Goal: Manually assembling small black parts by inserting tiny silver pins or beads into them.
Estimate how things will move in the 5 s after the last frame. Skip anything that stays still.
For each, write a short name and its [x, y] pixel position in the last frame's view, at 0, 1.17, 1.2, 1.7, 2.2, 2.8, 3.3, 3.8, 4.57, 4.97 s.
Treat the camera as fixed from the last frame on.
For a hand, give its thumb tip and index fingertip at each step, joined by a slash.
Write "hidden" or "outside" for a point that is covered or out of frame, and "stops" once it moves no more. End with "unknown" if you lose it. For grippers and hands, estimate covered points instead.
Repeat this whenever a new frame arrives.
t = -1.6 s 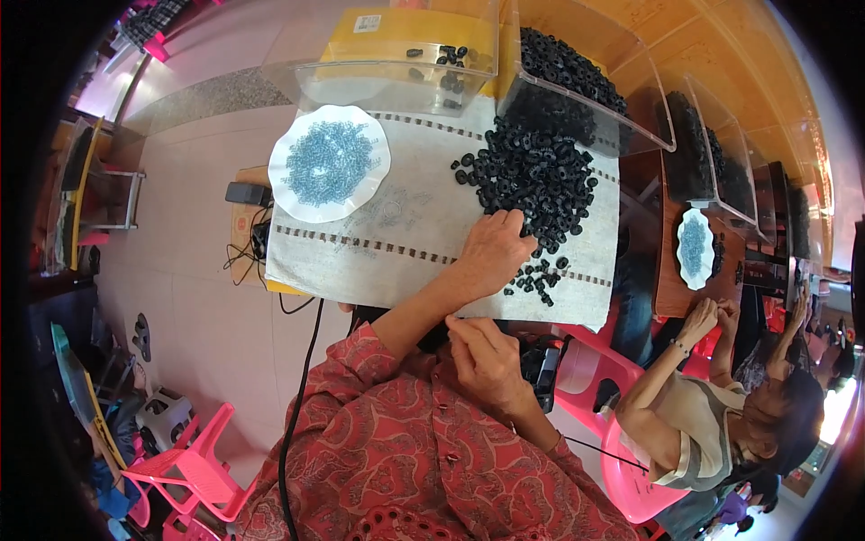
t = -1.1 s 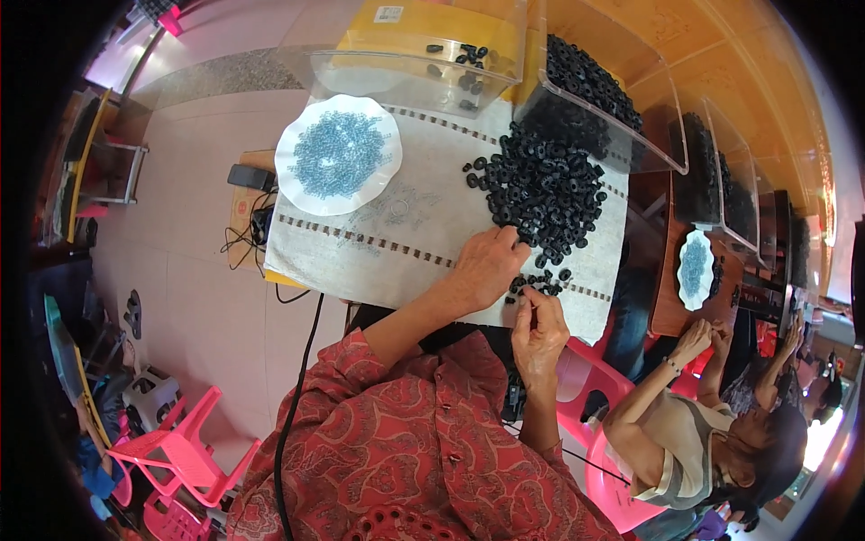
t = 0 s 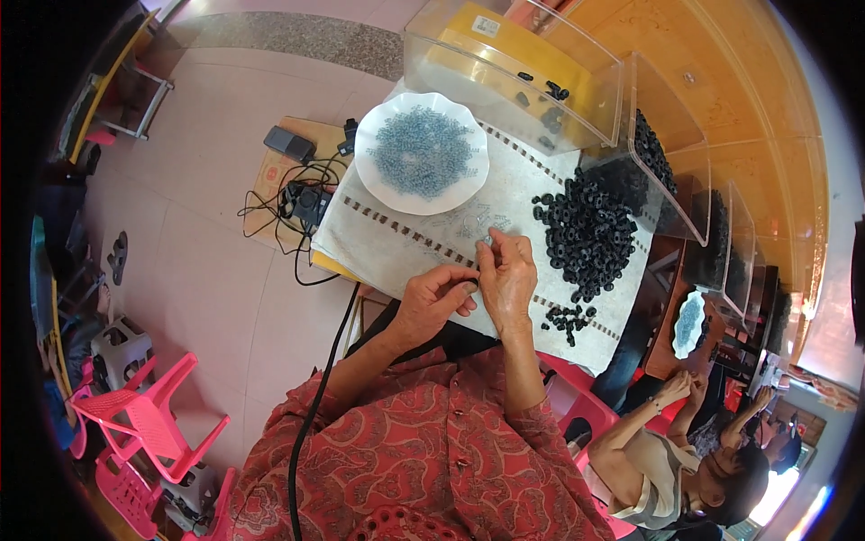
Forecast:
black oval plastic shell: [473, 285] [475, 296] [474, 296] [476, 278] [495, 282] [503, 297] stops
small black plastic plunger: hidden hidden hidden hidden hidden hidden hidden [549, 312] [530, 292] [531, 291]
tiny silver spring: [487, 241] [496, 279] [490, 275] [496, 279] [502, 285] hidden hidden hidden hidden hidden
left hand: [467, 286]/[477, 277] [469, 293]/[481, 287] [466, 295]/[479, 289] [465, 279]/[479, 267] [483, 281]/[496, 274] [498, 300]/[509, 293] [496, 297]/[509, 292] [493, 289]/[506, 284] stops
right hand: [487, 246]/[491, 237] [508, 277]/[508, 273] [503, 275]/[504, 270] [488, 264]/[491, 257] [507, 292]/[510, 281] [510, 311]/[514, 295] [563, 324]/[567, 315] [552, 316]/[558, 309] [535, 299]/[541, 291] [537, 299]/[543, 287]

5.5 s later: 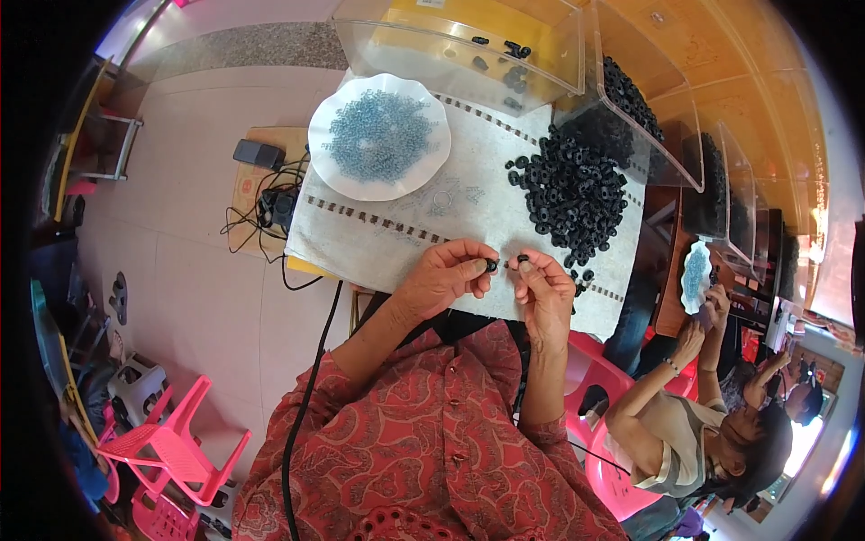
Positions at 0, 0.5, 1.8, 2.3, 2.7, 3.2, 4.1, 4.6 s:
small black plastic plunger: [522, 258] [519, 266] [509, 265] [511, 267] [511, 269] [511, 276] [507, 279] [505, 281]
right hand: [527, 263]/[524, 252] [522, 271]/[520, 263] [514, 269]/[512, 260] [517, 274]/[517, 264] [517, 276]/[516, 266] [515, 278]/[514, 271] [511, 279]/[510, 275] [513, 283]/[509, 278]

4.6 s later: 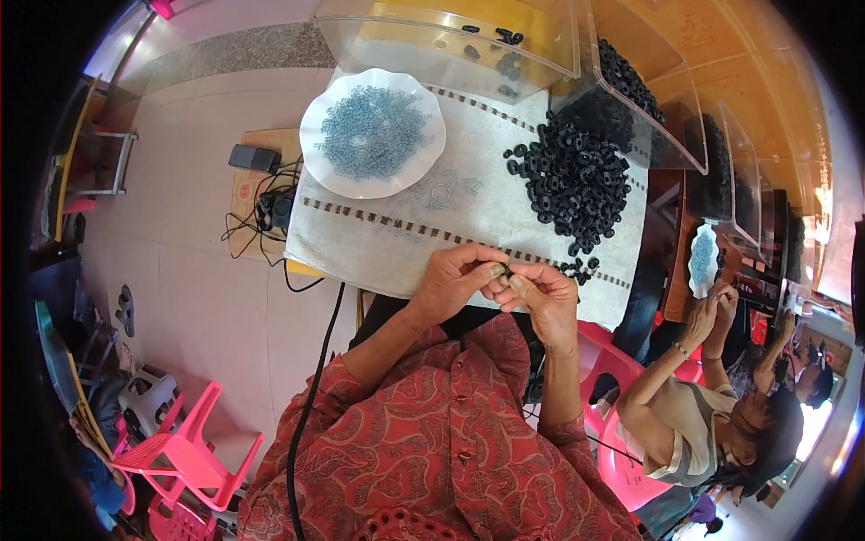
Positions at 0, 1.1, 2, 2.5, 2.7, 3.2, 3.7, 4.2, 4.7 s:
black oval plastic shell: [506, 270] [503, 284] [500, 282] [500, 284] [498, 281] [498, 282] [491, 277] [483, 272] [476, 267]
black oval plastic shell: hidden hidden hidden [525, 235] [525, 235] [523, 242] [510, 245] [483, 250] [466, 243]
left hand: [494, 267]/[503, 263] [493, 277]/[505, 272] [490, 273]/[502, 271] [492, 275]/[503, 274] [491, 273]/[505, 271] [489, 271]/[502, 270] [489, 270]/[490, 259] [479, 257]/[483, 239] [455, 241]/[466, 230]
right hand: [517, 275]/[512, 269] [547, 293]/[546, 293] [555, 232]/[560, 205] [561, 249]/[556, 235] [549, 246]/[547, 235] [526, 247]/[531, 241] [516, 252]/[518, 245] [496, 255]/[498, 245] [478, 198]/[482, 192]

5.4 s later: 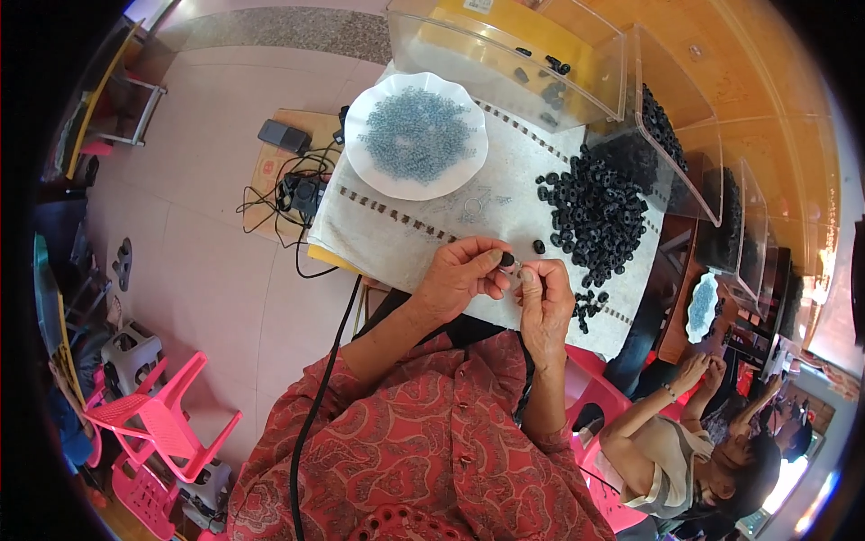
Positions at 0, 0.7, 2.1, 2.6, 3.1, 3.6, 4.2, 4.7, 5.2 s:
black oval plastic shell: [507, 258] [522, 275] [510, 286] [514, 283] [524, 282] [525, 286] [520, 292] stops
small black plastic plunger: hidden hidden hidden hidden [544, 293] [532, 292] [524, 295] hidden hidden
left hand: [493, 253]/[507, 249] [514, 285]/[522, 269] [503, 284]/[513, 280] [507, 282]/[518, 275] [515, 283]/[526, 275] [514, 284]/[527, 278] [512, 287]/[522, 284] [505, 292]/[515, 290] [507, 292]/[515, 289]
right hand: [528, 269]/[526, 271] [539, 284]/[538, 282] [564, 314]/[566, 313] [559, 301]/[566, 304] [543, 300]/[549, 296] [534, 297]/[536, 286] [526, 298]/[527, 295] [517, 298]/[520, 299] [520, 298]/[518, 297]

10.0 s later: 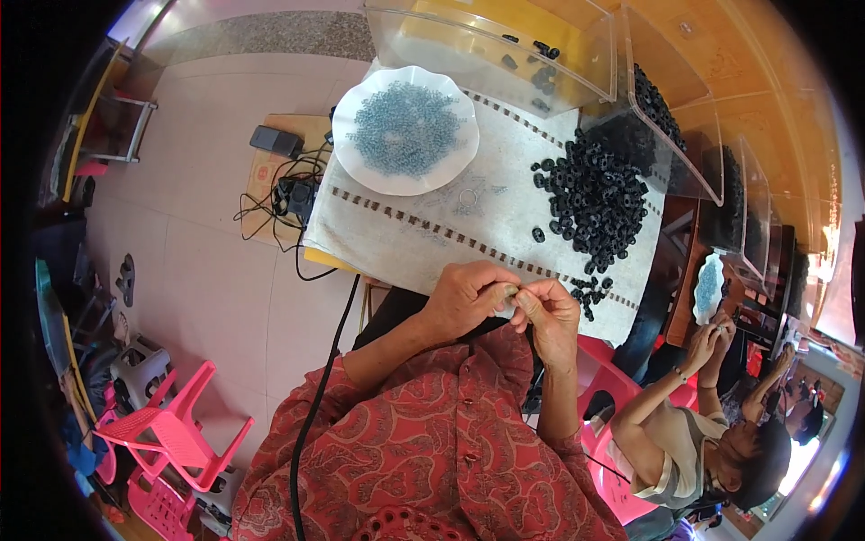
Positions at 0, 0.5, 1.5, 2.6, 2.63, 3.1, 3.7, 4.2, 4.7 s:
black oval plastic shell: [515, 292] [522, 265] [535, 263] [535, 263] [535, 263] [535, 263] [535, 263] [535, 263] hidden
black oval plastic shell: [538, 234] [538, 234] [526, 239] hidden hidden [540, 253] stops
left hand: [509, 289]/[515, 285] [493, 232]/[496, 225] [500, 190]/[497, 186] [495, 214]/[498, 210] [495, 214]/[498, 210] [507, 233]/[515, 224] [522, 236]/[530, 226] [517, 240]/[517, 233] [531, 257]/[535, 244]
right hand: [521, 294]/[522, 295] [530, 266]/[530, 264] [526, 248]/[534, 240] [509, 240]/[510, 227] [509, 240]/[509, 227] [552, 257]/[555, 256] [552, 254]/[555, 246] [545, 238]/[550, 237] [570, 264]/[569, 263]

